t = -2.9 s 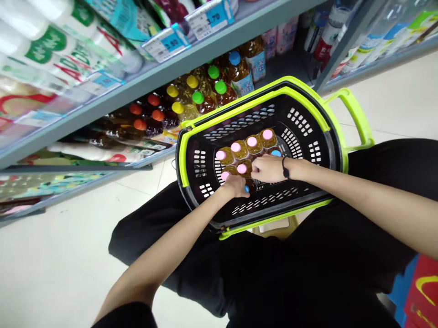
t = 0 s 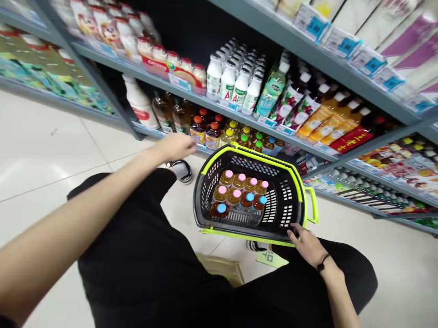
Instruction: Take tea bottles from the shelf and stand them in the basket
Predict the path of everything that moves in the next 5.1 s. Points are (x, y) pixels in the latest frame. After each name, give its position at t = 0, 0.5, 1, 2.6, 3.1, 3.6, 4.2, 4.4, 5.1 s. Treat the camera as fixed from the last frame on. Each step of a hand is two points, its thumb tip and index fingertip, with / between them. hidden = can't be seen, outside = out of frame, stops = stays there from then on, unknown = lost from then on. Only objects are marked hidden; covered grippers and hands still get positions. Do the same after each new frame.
blue-capped jasmine tea bottle: (269, 147) (269, 147) (269, 147) hidden hidden (356, 189) (279, 174) (264, 178) (267, 181)
left hand: (197, 148)/(195, 150) (158, 157)/(153, 157) (252, 168)/(244, 167) (245, 113)/(239, 133) (259, 125)/(248, 141) (264, 158)/(266, 163) (277, 187)/(276, 167) (275, 168)/(267, 165) (284, 168)/(274, 160)
right hand: (289, 233)/(289, 228) (289, 247)/(290, 235) (290, 239)/(291, 235) unknown

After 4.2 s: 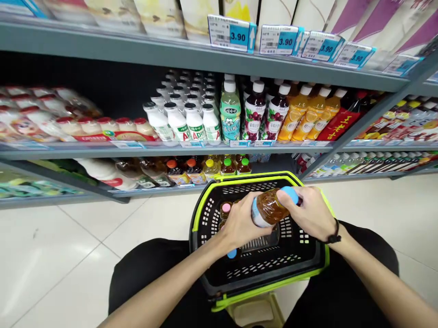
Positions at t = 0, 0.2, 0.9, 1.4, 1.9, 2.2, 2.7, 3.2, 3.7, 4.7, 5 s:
blue-capped jasmine tea bottle: (272, 207) (259, 212) (265, 213) (271, 219) (270, 219) (270, 219) (268, 220) (261, 207) (257, 208) (263, 215) (264, 214)
left hand: (275, 228)/(266, 199) (263, 207)/(255, 198) (273, 205)/(261, 189) (276, 213)/(267, 193) (276, 216)/(267, 195) (276, 215)/(268, 195) (263, 197)/(260, 207) (244, 185)/(252, 190) unknown
right hand: (278, 193)/(297, 209) (282, 201)/(279, 203) (278, 225)/(260, 221) (285, 237)/(263, 227) (284, 240)/(262, 229) (284, 239)/(262, 228) (279, 212)/(259, 217) (282, 212)/(264, 212) (276, 226)/(265, 214) (277, 235)/(287, 210) (273, 242)/(287, 206)

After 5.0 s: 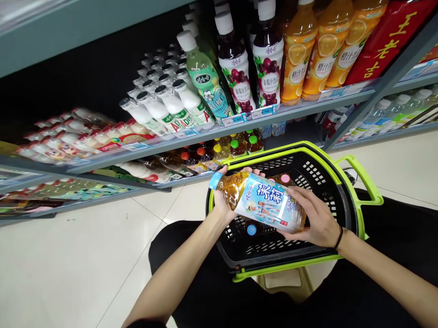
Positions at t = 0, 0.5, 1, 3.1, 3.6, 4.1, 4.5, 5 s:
blue-capped jasmine tea bottle: (261, 200) (265, 199) (267, 200) (281, 225) (278, 225) (273, 224) stops
left hand: (229, 165)/(247, 172) (220, 163)/(247, 170) (240, 165)/(257, 169) (284, 233)/(290, 225) (274, 232)/(283, 228) (267, 168)/(270, 165) (261, 144)/(254, 144) (265, 145)/(258, 142)
right hand: (281, 228)/(290, 190) (298, 214)/(285, 189) (305, 192)/(274, 230) (304, 218)/(304, 214) unknown

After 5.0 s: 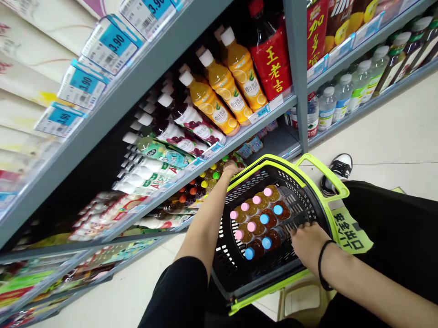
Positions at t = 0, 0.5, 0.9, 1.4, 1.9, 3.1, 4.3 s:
green-capped Longjing tea bottle: (237, 162) (235, 162) (236, 164) (234, 164) (219, 205) (218, 230) (201, 248)
left hand: (242, 166)/(236, 165) (241, 171)/(238, 167) (237, 172)/(230, 172) (229, 177)/(224, 163) (207, 226)/(196, 201) (200, 241)/(198, 234) (197, 264)/(197, 220)
right hand: (299, 240)/(297, 239) (300, 238)/(298, 236) (295, 238)/(295, 235) (295, 240)/(292, 238) (262, 198)/(262, 182) (226, 245)/(236, 223) unknown

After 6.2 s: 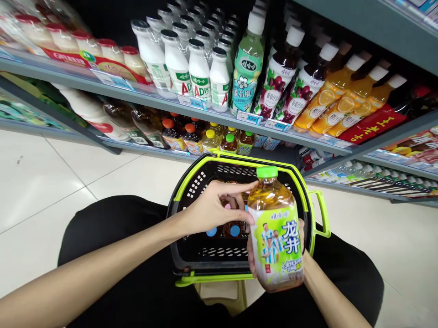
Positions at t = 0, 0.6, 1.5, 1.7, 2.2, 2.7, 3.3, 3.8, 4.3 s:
green-capped Longjing tea bottle: (275, 231) (264, 216) (249, 203) (251, 202) (253, 197) (248, 202) (253, 216) (262, 206) (255, 204)
left hand: (255, 222)/(260, 185) (255, 183)/(253, 180) (239, 167)/(250, 175) (239, 166)/(253, 171) (242, 172)/(256, 168) (241, 172)/(250, 172) (242, 170)/(254, 177) (246, 173)/(252, 183) (245, 174)/(249, 182)
right hand: (295, 219)/(251, 240) (283, 208)/(245, 218) (253, 238)/(269, 201) (253, 234)/(272, 200) (257, 222)/(278, 198) (253, 240)/(269, 201) (284, 224)/(257, 217) (290, 209)/(253, 225) (285, 206)/(247, 236)

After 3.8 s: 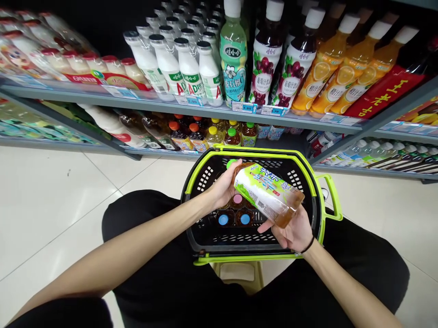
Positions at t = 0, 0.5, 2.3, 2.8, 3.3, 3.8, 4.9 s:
green-capped Longjing tea bottle: (267, 192) (260, 192) (267, 222) (268, 223) (265, 225) stops
left hand: (244, 160)/(253, 171) (245, 162)/(251, 170) (273, 229)/(275, 222) (266, 231)/(272, 225) (242, 254)/(241, 254) (221, 277)/(221, 276) outside
right hand: (293, 192)/(257, 209) (287, 190)/(251, 219) unknown

